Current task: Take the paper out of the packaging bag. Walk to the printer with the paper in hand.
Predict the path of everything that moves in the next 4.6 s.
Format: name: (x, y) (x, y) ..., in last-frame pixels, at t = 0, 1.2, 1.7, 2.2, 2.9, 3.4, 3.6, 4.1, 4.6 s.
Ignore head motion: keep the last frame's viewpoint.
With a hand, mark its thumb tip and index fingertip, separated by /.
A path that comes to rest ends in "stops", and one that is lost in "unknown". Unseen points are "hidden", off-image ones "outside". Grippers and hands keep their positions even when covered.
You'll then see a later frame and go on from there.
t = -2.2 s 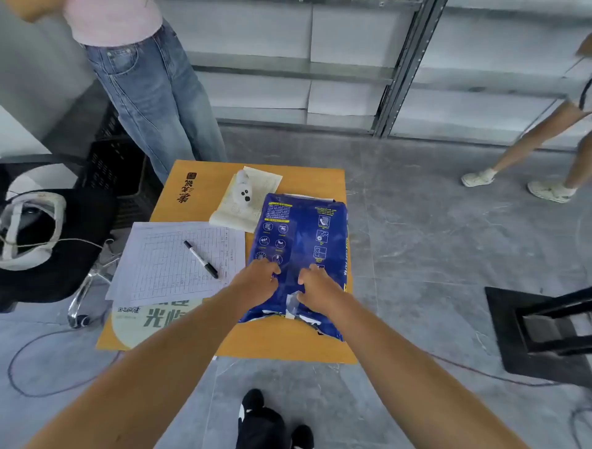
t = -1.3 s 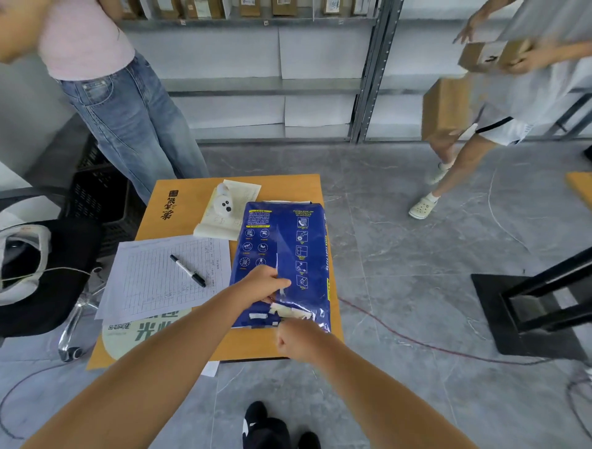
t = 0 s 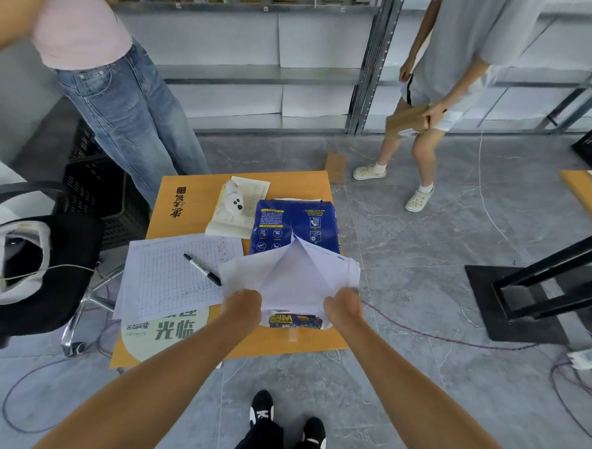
stack of white paper: (294, 282) (294, 282) (293, 290) (297, 297) (293, 324) (272, 383) (266, 417) hidden hidden
left hand: (252, 307)/(250, 306) (258, 313)/(253, 313) (251, 300)/(250, 301) (262, 294)/(261, 297) (252, 341)/(254, 338) (205, 402)/(226, 371) (173, 419)/(198, 376) unknown
right hand: (335, 301)/(348, 293) (346, 300)/(347, 302) (330, 310)/(338, 308) (324, 293)/(328, 300) (324, 326)/(319, 326) (300, 420)/(311, 379) outside unknown

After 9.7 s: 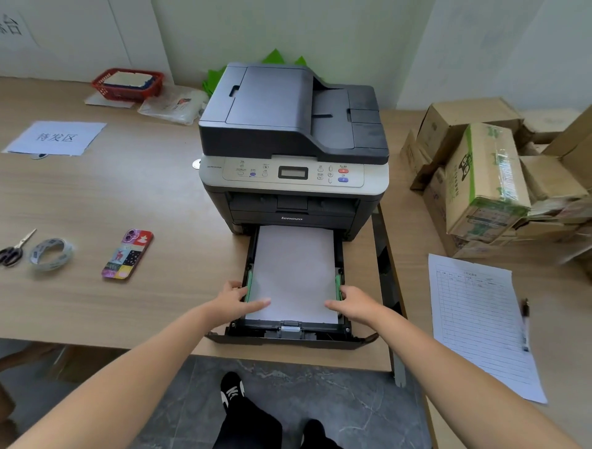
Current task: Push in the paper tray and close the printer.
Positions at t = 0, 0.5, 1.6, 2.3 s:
black printer paper tray: (292, 305) (293, 288) (294, 245) (294, 235)
left hand: (270, 303)/(247, 289) (273, 320)/(257, 277) (270, 263)/(273, 245) (274, 246)/(273, 228)
right hand: (327, 304)/(337, 292) (323, 281)/(315, 281) (328, 261)/(322, 254) (316, 244)/(316, 237)

